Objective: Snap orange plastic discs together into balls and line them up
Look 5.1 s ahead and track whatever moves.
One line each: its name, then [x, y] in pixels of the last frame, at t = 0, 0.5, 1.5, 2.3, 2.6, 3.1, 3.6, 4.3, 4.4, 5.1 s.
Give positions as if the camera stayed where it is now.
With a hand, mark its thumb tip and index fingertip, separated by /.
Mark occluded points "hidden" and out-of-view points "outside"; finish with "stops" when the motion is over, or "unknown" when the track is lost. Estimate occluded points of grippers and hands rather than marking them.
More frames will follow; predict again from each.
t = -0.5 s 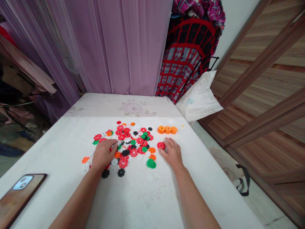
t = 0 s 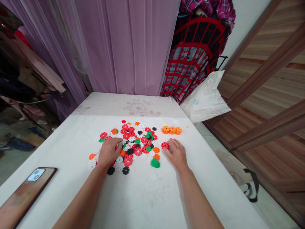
red plastic flower disc: [138, 151] [138, 151] [150, 146] [165, 146] stops
left hand: [122, 143]/[123, 142] [122, 143]/[123, 142] [122, 143]/[123, 142] [122, 143]/[123, 142] [122, 143]/[123, 142] [122, 143]/[123, 141] [122, 143]/[123, 142] [122, 143]/[123, 141] [122, 143]/[123, 141] [127, 165]/[129, 158]
right hand: [166, 147]/[166, 143] [143, 154]/[143, 148] [149, 149]/[150, 143] [165, 148]/[166, 144] [164, 148]/[166, 143] [165, 148]/[165, 143] [164, 149]/[165, 142] [164, 149]/[165, 144] [164, 149]/[165, 143] [165, 146]/[165, 144]

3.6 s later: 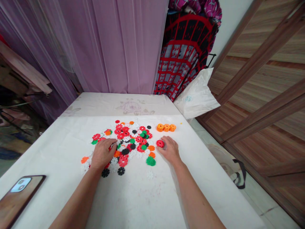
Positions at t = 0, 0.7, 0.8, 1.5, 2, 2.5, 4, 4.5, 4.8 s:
red plastic flower disc: [123, 161] [123, 161] [123, 161] [123, 161] [130, 147] [141, 142] [161, 142] stops
left hand: [116, 144]/[118, 142] [116, 144]/[118, 142] [116, 144]/[117, 142] [122, 166]/[124, 158] [130, 152]/[130, 144] [140, 146]/[140, 137] [114, 141]/[115, 138] stops
right hand: [159, 147]/[160, 140] [159, 147]/[160, 142] [159, 146]/[160, 141] [160, 144]/[160, 142] [165, 142]/[164, 139] [157, 145]/[155, 140] [162, 145]/[164, 139] stops

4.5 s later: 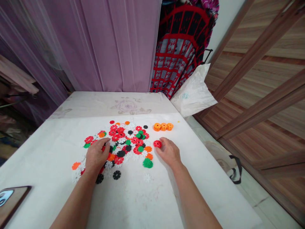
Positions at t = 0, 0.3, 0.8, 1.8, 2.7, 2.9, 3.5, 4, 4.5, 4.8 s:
right hand: [159, 146]/[159, 141] [158, 147]/[159, 141] [160, 147]/[160, 140] [159, 147]/[159, 139] [157, 146]/[159, 138] [156, 146]/[158, 138] [157, 146]/[158, 138] [157, 146]/[158, 138] [148, 148]/[145, 147] [141, 154]/[136, 154]

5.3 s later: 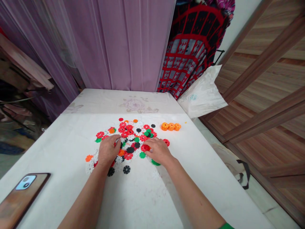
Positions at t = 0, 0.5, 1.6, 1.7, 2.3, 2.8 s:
red plastic flower disc: [145, 148] [145, 147] [167, 140] stops
right hand: [146, 151]/[143, 146] [145, 151]/[144, 145] [166, 142]/[171, 129] [167, 142]/[171, 130] [166, 145]/[169, 132] [165, 142]/[164, 133]

